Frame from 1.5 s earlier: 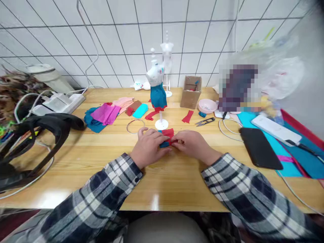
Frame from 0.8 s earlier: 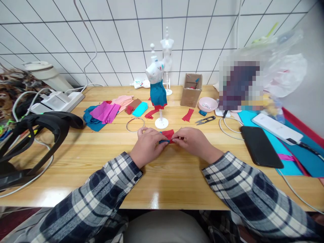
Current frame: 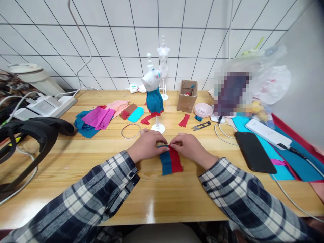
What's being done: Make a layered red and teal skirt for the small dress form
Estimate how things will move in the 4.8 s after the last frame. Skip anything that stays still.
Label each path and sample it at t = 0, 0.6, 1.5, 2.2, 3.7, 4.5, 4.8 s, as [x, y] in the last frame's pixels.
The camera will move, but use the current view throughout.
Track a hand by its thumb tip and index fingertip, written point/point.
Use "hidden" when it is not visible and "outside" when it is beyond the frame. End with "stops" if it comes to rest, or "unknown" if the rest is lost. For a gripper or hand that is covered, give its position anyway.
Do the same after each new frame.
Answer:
red and teal layered crepe paper piece: [171, 160] [169, 159] [170, 159] [171, 159] [168, 153] [171, 152] [171, 153]
left hand: [169, 150]/[167, 145] [165, 149]/[164, 147] [161, 148]/[163, 150] [165, 151]/[164, 152] [167, 143]/[164, 146] [169, 147]/[170, 135] [167, 149]/[170, 140]
right hand: [172, 145]/[170, 147] [174, 147]/[170, 146] [177, 147]/[173, 150] [175, 146]/[174, 148] [172, 144]/[168, 139] [173, 144]/[171, 140] [172, 146]/[171, 141]

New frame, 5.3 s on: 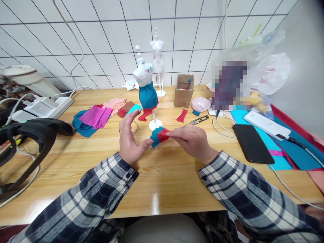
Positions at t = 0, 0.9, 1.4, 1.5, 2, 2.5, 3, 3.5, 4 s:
red and teal layered crepe paper piece: [159, 136] [164, 139] [164, 139] [164, 138] [164, 140] [165, 140] [164, 139] [165, 139] [165, 137]
left hand: [154, 140]/[141, 112] [165, 148]/[165, 150] [166, 148]/[166, 149] [165, 148]/[166, 149] [163, 149]/[163, 146] [159, 147]/[159, 147] [161, 145]/[158, 142] [163, 147]/[164, 149] [165, 149]/[166, 146]
right hand: [171, 136]/[165, 134] [171, 150]/[170, 148] [171, 149]/[169, 148] [172, 147]/[169, 149] [172, 147]/[171, 149] [171, 146]/[172, 149] [171, 145]/[174, 148] [171, 145]/[172, 144] [171, 145]/[170, 146]

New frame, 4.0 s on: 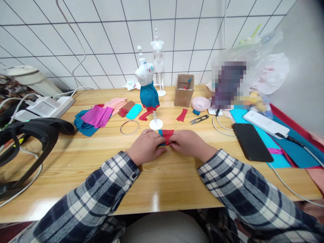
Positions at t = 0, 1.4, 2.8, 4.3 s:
red and teal layered crepe paper piece: [166, 136] [164, 153] [165, 149] [163, 149]
left hand: [165, 148]/[166, 145] [164, 145]/[164, 146] [167, 142]/[168, 143] [166, 142]/[166, 144]
right hand: [171, 144]/[170, 145] [166, 145]/[167, 147] [169, 141]/[167, 142] [171, 138]/[170, 138]

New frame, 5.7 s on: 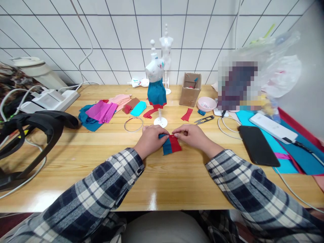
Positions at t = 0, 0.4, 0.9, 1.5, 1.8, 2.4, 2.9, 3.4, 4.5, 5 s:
red and teal layered crepe paper piece: [171, 144] [174, 144] [173, 144] [174, 145] [172, 143] [171, 144] [173, 148] [172, 147] [173, 149] [175, 151]
left hand: [167, 136]/[169, 136] [167, 137]/[169, 137] [167, 137]/[169, 136] [167, 138]/[170, 136] [166, 136]/[168, 135] [165, 139]/[168, 138] [168, 140]/[169, 138] [168, 140]/[169, 139] [171, 142]/[171, 136] [171, 142]/[172, 141]
right hand: [175, 135]/[172, 135] [177, 135]/[174, 135] [176, 137]/[172, 134] [179, 136]/[174, 133] [183, 137]/[176, 136] [179, 139]/[174, 135] [178, 139]/[175, 139] [177, 140]/[174, 136] [179, 140]/[176, 140] [180, 140]/[178, 141]

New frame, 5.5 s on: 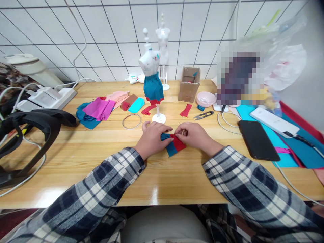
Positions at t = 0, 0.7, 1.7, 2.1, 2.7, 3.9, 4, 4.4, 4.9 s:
red and teal layered crepe paper piece: [173, 144] [171, 140] [171, 141] [172, 142] [169, 142] [165, 136] [165, 135] [169, 130] [169, 131]
left hand: [172, 138]/[171, 131] [167, 134]/[170, 133] [166, 135]/[171, 137] [165, 139]/[169, 140] [169, 134]/[168, 130] [168, 137]/[168, 135] [167, 135]/[168, 131] [169, 139]/[168, 132] [167, 137]/[167, 138]
right hand: [179, 135]/[176, 136] [177, 133]/[176, 133] [178, 134]/[176, 136] [180, 135]/[177, 137] [177, 133]/[176, 135] [171, 136]/[171, 136] [173, 133]/[173, 134] [174, 134]/[175, 135] [174, 137]/[173, 135]

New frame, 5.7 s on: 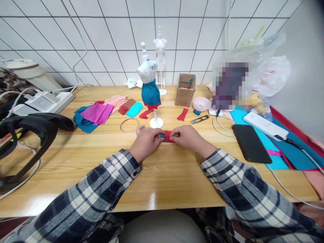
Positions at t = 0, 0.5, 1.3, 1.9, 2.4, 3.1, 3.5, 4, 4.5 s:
red and teal layered crepe paper piece: [166, 136] [166, 136] [166, 134] [164, 136] [164, 136] [165, 137] [166, 137] [166, 138] [168, 144]
left hand: [162, 138]/[164, 137] [165, 140]/[164, 144] [165, 139]/[166, 140] [166, 137]/[165, 135] [166, 138]/[166, 135] [165, 135]/[164, 135] [164, 138]/[166, 135] [165, 135]/[165, 136] [167, 139]/[167, 140]
right hand: [172, 138]/[171, 141] [171, 139]/[172, 140] [172, 138]/[170, 139] [170, 137]/[169, 136] [171, 135]/[169, 136] [169, 136]/[167, 133] [171, 133]/[170, 134] [168, 141]/[167, 123] [169, 139]/[167, 135]

